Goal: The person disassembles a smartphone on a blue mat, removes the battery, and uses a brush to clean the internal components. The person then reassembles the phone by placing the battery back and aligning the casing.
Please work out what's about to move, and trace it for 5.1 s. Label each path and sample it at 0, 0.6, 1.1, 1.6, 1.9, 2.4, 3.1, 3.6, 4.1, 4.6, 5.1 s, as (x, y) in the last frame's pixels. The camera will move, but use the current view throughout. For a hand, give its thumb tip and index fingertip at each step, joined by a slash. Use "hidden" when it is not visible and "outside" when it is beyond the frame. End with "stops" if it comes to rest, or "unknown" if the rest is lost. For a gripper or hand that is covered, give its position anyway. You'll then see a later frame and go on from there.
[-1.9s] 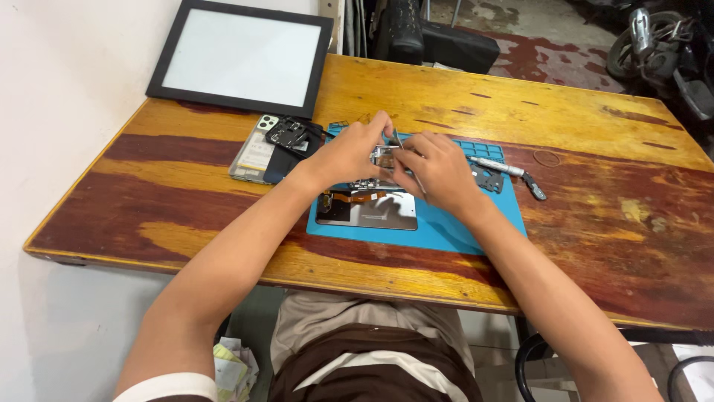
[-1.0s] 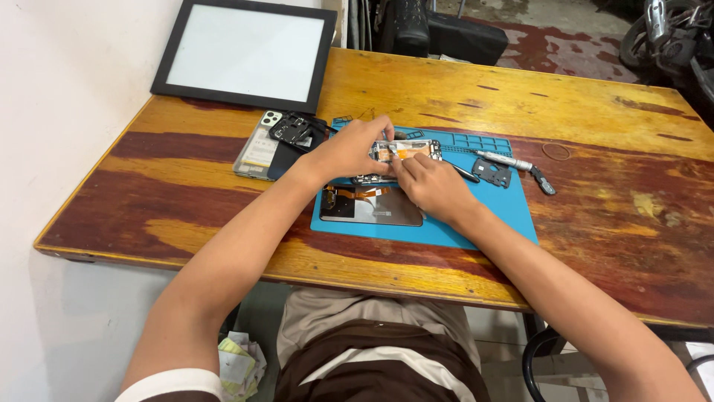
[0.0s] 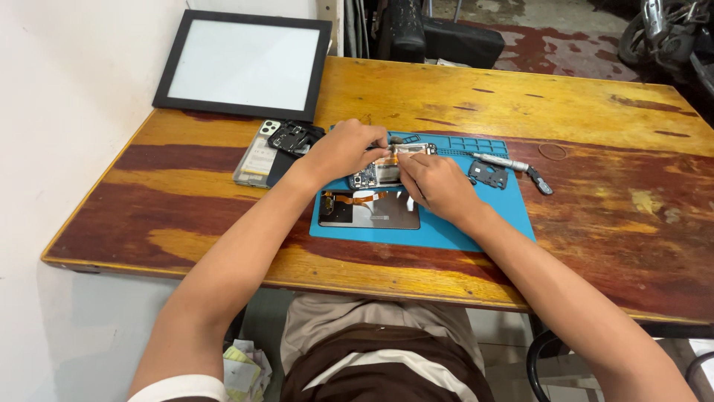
opened smartphone chassis: (390, 165) (391, 166) (388, 163) (387, 162) (388, 164) (386, 165) (387, 164) (390, 162) (402, 166) (405, 165) (406, 161)
thin metal pry tool: (416, 184) (422, 178) (414, 188) (414, 199) (418, 200) (418, 183) (412, 187) (445, 157) (423, 134) (424, 133) (427, 129)
left hand: (389, 154)/(383, 148) (378, 143)/(386, 140) (369, 145)/(375, 144) (368, 147)/(377, 144) (374, 144)/(379, 141) (371, 145)/(376, 144) (371, 147)/(377, 143) (378, 141)/(379, 141) (400, 145)/(402, 140) (399, 145)/(395, 142) (398, 156)/(394, 151)
right hand: (403, 174)/(400, 160) (406, 175)/(401, 164) (397, 174)/(395, 162) (395, 176)/(389, 160) (398, 178)/(389, 156) (399, 174)/(391, 164) (390, 174)/(386, 160) (419, 158)/(407, 150) (411, 148)/(415, 143) (412, 148)/(421, 145) (414, 143)/(422, 143)

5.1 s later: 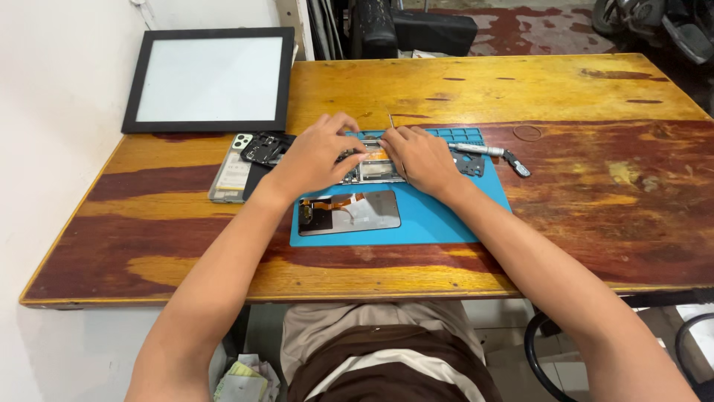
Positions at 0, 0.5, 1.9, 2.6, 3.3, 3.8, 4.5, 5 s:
opened smartphone chassis: (375, 163) (378, 166) (366, 170) (368, 171) (373, 174) (377, 173) (380, 168) (401, 158)
thin metal pry tool: (393, 130) (404, 140) (391, 138) (401, 141) (410, 139) (425, 144) (425, 132) (441, 120)
left hand: (364, 160)/(361, 155) (362, 172)/(371, 157) (361, 177)/(365, 148) (368, 158)/(366, 146) (367, 155)/(366, 151) (366, 158)/(366, 152) (368, 142)/(373, 133) (373, 200)/(360, 128)
right hand: (382, 144)/(390, 143) (390, 132)/(391, 134) (388, 169)/(373, 156) (380, 160)/(381, 151) (398, 166)/(389, 156) (404, 172)/(396, 158) (403, 170)/(398, 151) (407, 135)/(422, 139)

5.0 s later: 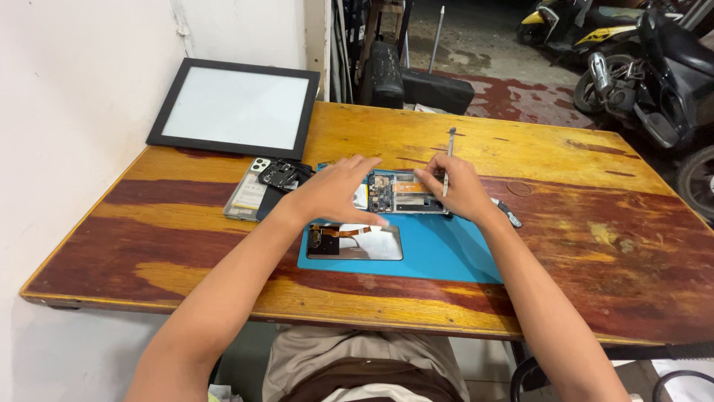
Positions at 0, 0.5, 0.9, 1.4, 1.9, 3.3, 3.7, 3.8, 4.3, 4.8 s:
opened smartphone chassis: (408, 193) (409, 181) (382, 171) (324, 153) (328, 154) (337, 161) (322, 157) (323, 158) (332, 164) (338, 167)
phone display panel with orange flex cable: (355, 242) (355, 242) (355, 242) (350, 243) (356, 242) (365, 240) (375, 237) (376, 223) (417, 205) (404, 188)
thin metal pry tool: (448, 163) (443, 162) (428, 170) (382, 208) (388, 211) (410, 203) stops
left hand: (382, 228)/(375, 162) (387, 213)/(370, 144) (380, 177)/(369, 129) (307, 111)/(315, 120) (325, 117)/(323, 119) (338, 120)/(326, 135) (302, 112)/(313, 124) (304, 110)/(314, 127) (321, 117)/(328, 133) (322, 120)/(331, 137)
right hand: (417, 174)/(429, 178) (427, 157)/(430, 174) (405, 168)/(403, 173) (374, 261)/(369, 217) (386, 265)/(379, 228) (399, 271)/(392, 227) (397, 252)/(392, 218) (398, 221)/(388, 192) (433, 173)/(427, 181) (386, 205)/(397, 163)

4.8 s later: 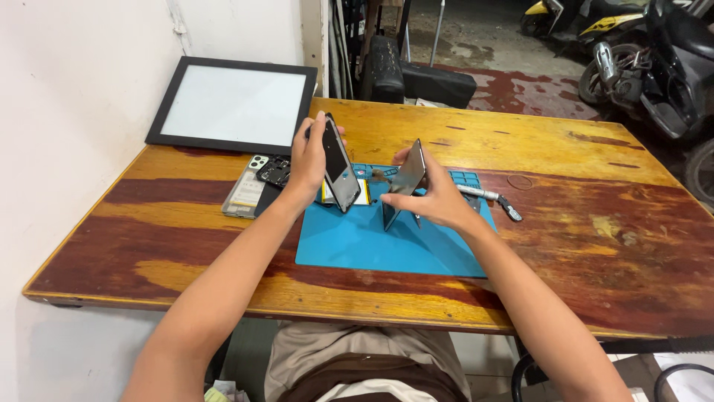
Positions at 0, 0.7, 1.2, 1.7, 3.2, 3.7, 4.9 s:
opened smartphone chassis: (338, 163) (367, 170) (370, 169) (368, 174) (378, 183) (379, 184) (382, 188)
left hand: (321, 115)/(331, 133) (352, 144)/(364, 142) (351, 150)/(365, 143) (351, 147)/(363, 144) (383, 173)/(383, 153) (382, 196)/(385, 135) (386, 209)/(389, 140)
right hand: (387, 201)/(398, 159) (388, 210)/(408, 137) (387, 215)/(400, 146) (385, 217)/(397, 152) (379, 212)/(388, 156) (399, 218)/(390, 162) (402, 227)/(393, 178)

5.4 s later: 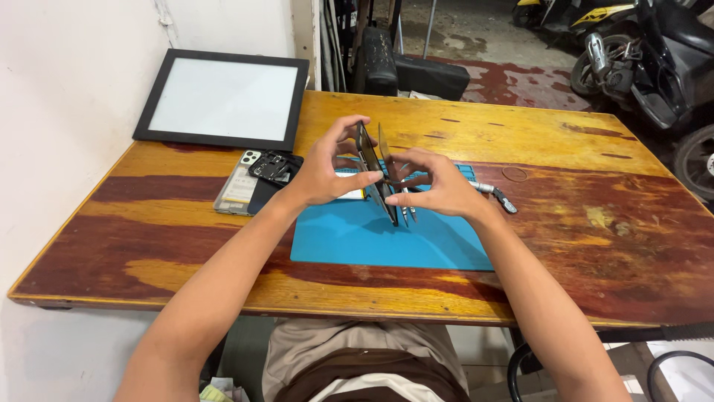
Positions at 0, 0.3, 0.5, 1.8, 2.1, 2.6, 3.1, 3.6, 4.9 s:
opened smartphone chassis: (375, 173) (382, 175) (382, 176) (384, 178) (383, 179) (382, 178) (381, 176) (380, 175) (362, 185)
left hand: (377, 179)/(368, 121) (380, 183)/(371, 122) (381, 184)/(372, 125) (383, 186)/(375, 128) (383, 185)/(376, 128) (384, 183)/(378, 129) (384, 179)/(375, 126) (383, 180)/(374, 124) (380, 149)/(361, 147)
right hand: (391, 202)/(387, 161) (389, 201)/(385, 161) (389, 200)/(385, 161) (387, 203)/(382, 162) (386, 203)/(381, 161) (385, 204)/(383, 159) (384, 202)/(383, 162) (384, 199)/(382, 161) (378, 180)/(380, 178)

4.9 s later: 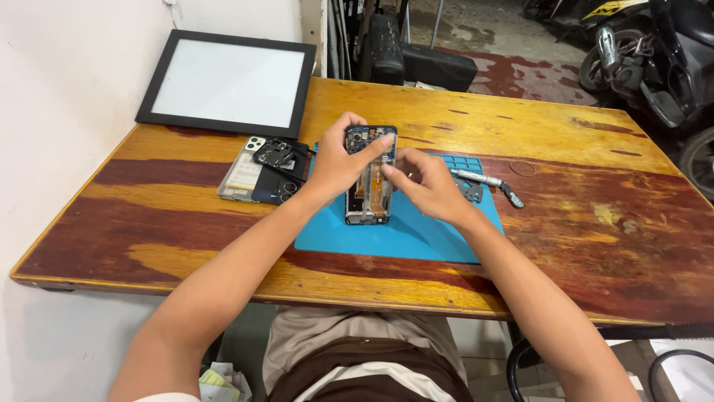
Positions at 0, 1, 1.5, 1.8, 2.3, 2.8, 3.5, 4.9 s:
opened smartphone chassis: (369, 175) (382, 172) (381, 173) (382, 173) (388, 173) stops
left hand: (390, 139)/(370, 137) (391, 161)/(392, 138) (390, 165)/(394, 139) (384, 166)/(391, 142) (392, 184)/(401, 149) (383, 166)/(391, 148) (395, 166)/(403, 147) (389, 170)/(396, 150)
right hand: (386, 171)/(388, 169) (396, 156)/(393, 162) (396, 158)/(395, 165) (397, 158)/(404, 173) (403, 156)/(406, 172) (405, 154)/(406, 150) (400, 155)/(400, 142) (398, 156)/(401, 146)

